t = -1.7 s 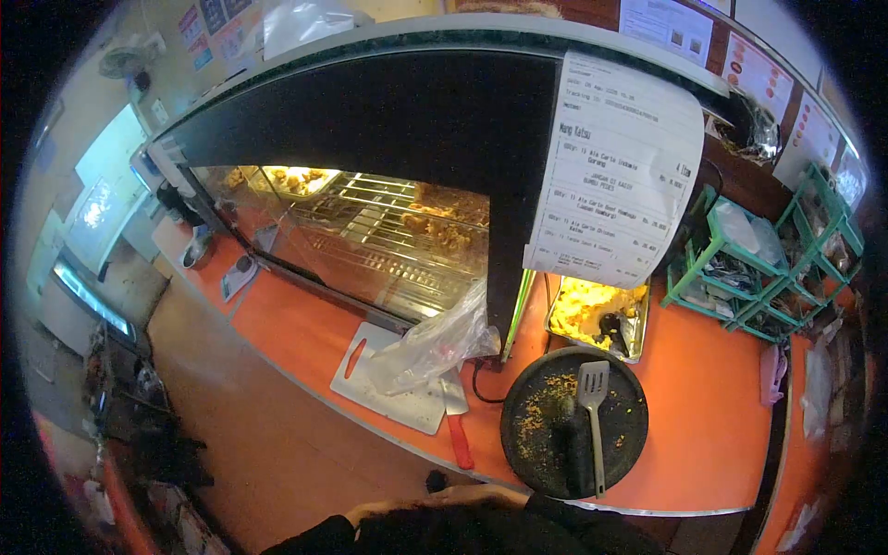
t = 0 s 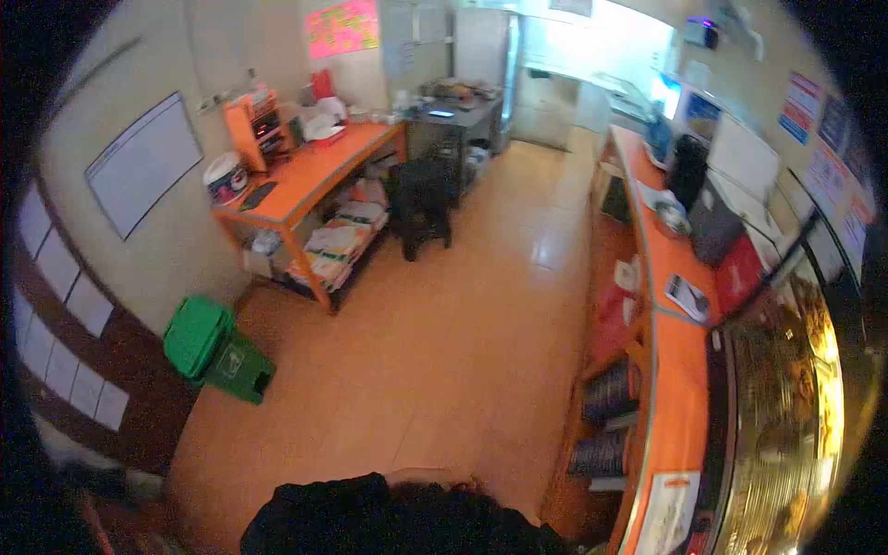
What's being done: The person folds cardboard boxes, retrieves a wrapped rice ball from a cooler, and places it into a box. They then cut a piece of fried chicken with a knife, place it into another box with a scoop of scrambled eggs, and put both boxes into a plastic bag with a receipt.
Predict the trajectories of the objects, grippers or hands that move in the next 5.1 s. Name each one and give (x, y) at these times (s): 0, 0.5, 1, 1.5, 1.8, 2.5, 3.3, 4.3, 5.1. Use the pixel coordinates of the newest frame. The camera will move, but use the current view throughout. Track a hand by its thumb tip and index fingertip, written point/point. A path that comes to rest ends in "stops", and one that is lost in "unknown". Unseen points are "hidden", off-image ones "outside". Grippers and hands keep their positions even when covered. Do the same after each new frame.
white cardboard box with green and orange lid: hidden hidden hidden hidden hidden (358, 112) (357, 112) (327, 99) (332, 132)
left hand: (444, 498)/(454, 490) (469, 379)/(480, 370) (400, 272)/(399, 276) (363, 191)/(362, 194) (356, 180)/(356, 183) (354, 150)/(352, 157) (343, 153)/(340, 159) (323, 97)/(318, 102) (325, 125)/(315, 137)
right hand: (512, 472)/(519, 465) (474, 352)/(477, 349) (424, 265)/(423, 265) (378, 165)/(380, 167) (378, 123)/(379, 122) (367, 116)/(364, 111) (360, 109)/(361, 109) (345, 96)/(343, 98) (325, 128)/(324, 130)

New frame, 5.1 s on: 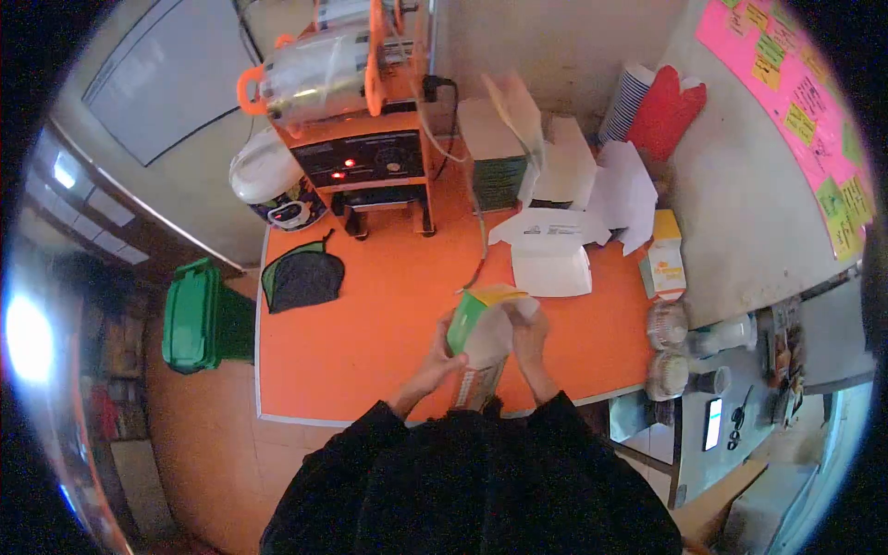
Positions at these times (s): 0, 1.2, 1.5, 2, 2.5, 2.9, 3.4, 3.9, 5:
small yellow-sided cardboard box: (486, 319) (402, 336) stops
small orange-sided cardboard box: hidden hidden hidden hidden (662, 252) (659, 249) (707, 217) (590, 373) (552, 364)
left hand: (469, 355)/(455, 312) (433, 304)/(433, 274) (452, 317)/(453, 287) (454, 325)/(454, 298) (450, 341)/(448, 314) (463, 355)/(458, 329) (533, 344)/(537, 308) (558, 365)/(572, 342) (532, 372)/(549, 343)
right hand: (506, 306)/(510, 299) (661, 276)/(680, 255) (665, 275)/(681, 257) (667, 278)/(681, 260) (672, 269)/(680, 256) (672, 263)/(671, 256) (704, 266)/(709, 234) (650, 366)/(628, 354) (592, 357)/(577, 333)

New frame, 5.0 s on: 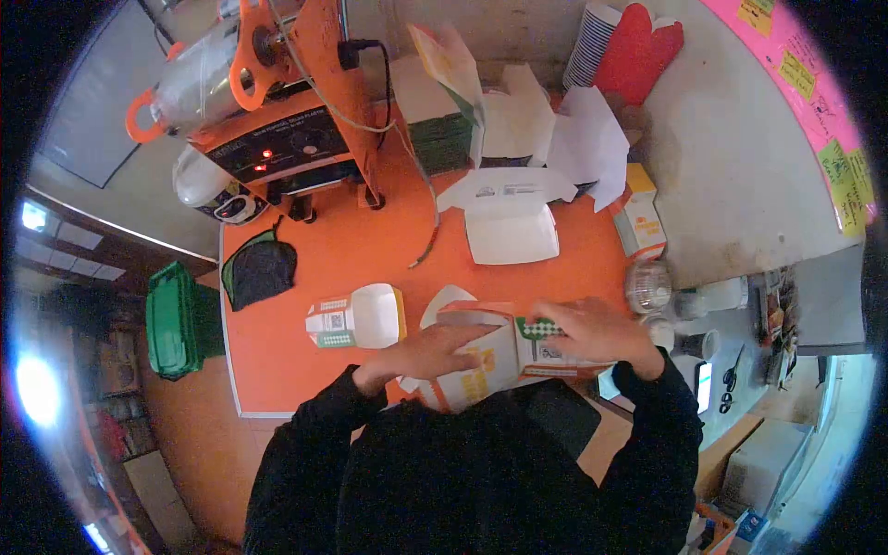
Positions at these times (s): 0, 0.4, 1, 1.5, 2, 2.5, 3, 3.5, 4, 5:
white cardboard box with green and orange lid: (444, 312) (444, 312) (444, 312) (444, 312) (444, 312) (444, 312) (444, 312) (440, 349) (334, 443) (293, 458)
small yellow-sided cardboard box: (358, 318) (358, 318) (358, 318) (358, 318) (358, 318) (358, 318) (358, 318) (356, 317) (282, 411) (305, 498)
small orange-sided cardboard box: (502, 354) (514, 365) (398, 231) (424, 263) (421, 263) (421, 263) (421, 263) (422, 273) (296, 375) (246, 471)
large blue and white cardboard box: (587, 148) (587, 148) (587, 148) (587, 148) (586, 143) (598, 140) (645, 72) (630, 145) (532, 138) (138, 279)
left hand: (478, 365)/(498, 330) (471, 410)/(502, 383) (365, 306)/(387, 270) (417, 305)/(427, 289) (409, 345)/(392, 314) (435, 358)/(427, 316) (428, 327)/(405, 280) (419, 317)/(430, 294) (317, 411)/(320, 392) (291, 469)/(270, 464)
right hand: (547, 346)/(529, 317) (550, 327)/(538, 307) (631, 217)/(637, 203) (605, 131)/(614, 119) (605, 132)/(609, 128) (640, 119)/(645, 110) (717, 88)/(729, 93) (716, 169)/(729, 175) (694, 194)/(706, 185) (112, 230)/(117, 220)

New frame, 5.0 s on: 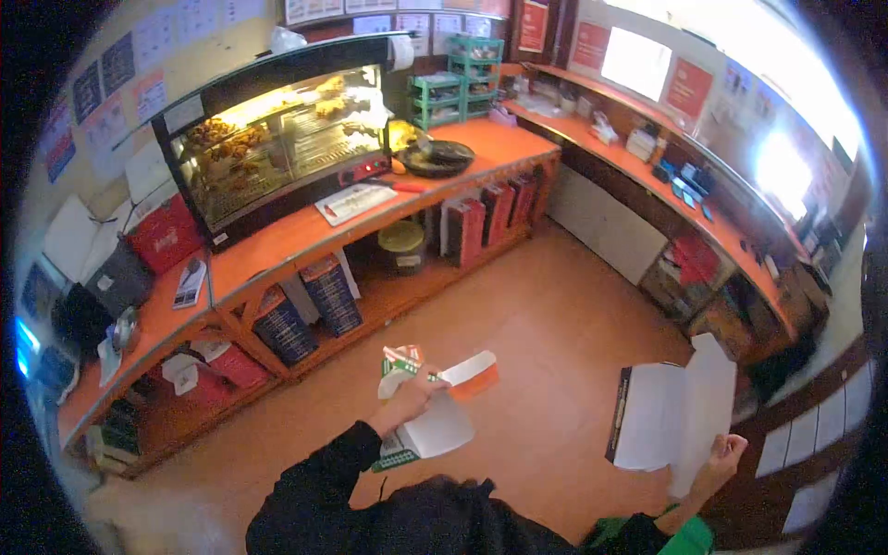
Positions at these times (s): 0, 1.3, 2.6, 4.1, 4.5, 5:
white cardboard box with green and orange lid: (427, 430) (523, 169) (499, 152) stops
small yellow-sided cardboard box: (398, 376) (503, 154) (478, 146) stops
small orange-sided cardboard box: (458, 375) (531, 150) (490, 137) stops
large blue and white cardboard box: (673, 413) (593, 165) (497, 155) (474, 163) stops
left hand: (427, 395)/(447, 384) (526, 155)/(527, 153) (482, 160)/(477, 160) (453, 162)/(447, 166) (459, 165)/(450, 167) (463, 161)/(453, 163)
right hand: (724, 433)/(725, 441) (599, 149)/(606, 150) (507, 131)/(510, 128) (488, 140)/(480, 148) stops

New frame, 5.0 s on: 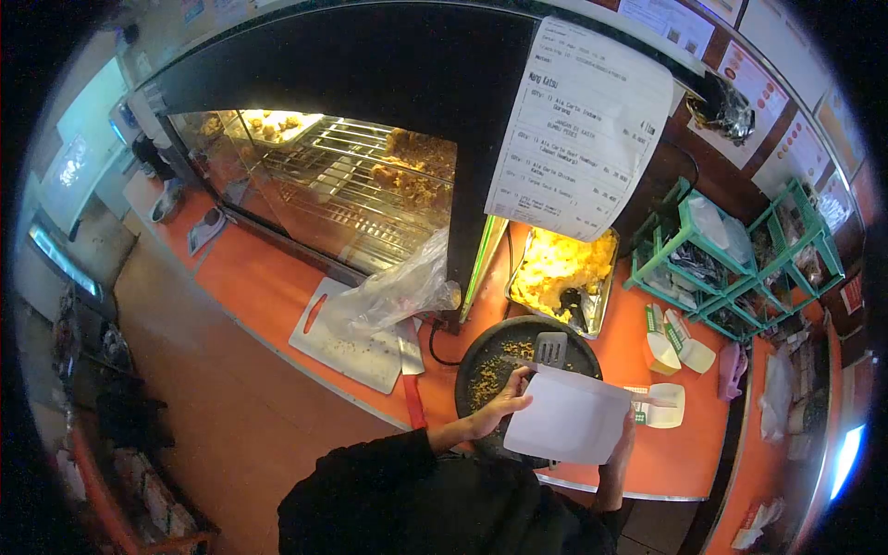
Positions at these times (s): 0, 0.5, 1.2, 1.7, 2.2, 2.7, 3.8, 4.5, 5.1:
large blue and white cardboard box: (569, 415) (568, 419) (566, 425) (643, 447) (647, 411) hidden hidden hidden hidden
wrapped rice ball: hidden hidden hidden hidden hidden hidden hidden (187, 146) (166, 129)
left hand: (531, 397)/(533, 369) (530, 406)/(535, 372) (525, 423)/(526, 382) (529, 454)/(535, 418) (474, 474)/(477, 448) (255, 440)/(260, 424) (151, 284)/(157, 278) (154, 205)/(163, 206) (147, 192)/(155, 187)
right hand: (636, 410)/(615, 400) (633, 412)/(613, 399) (630, 418)/(610, 407) (654, 468)/(650, 473) (648, 435)/(647, 445) (245, 429)/(256, 417) (141, 154)/(147, 151) (182, 155)/(186, 156) (164, 135)/(169, 125)

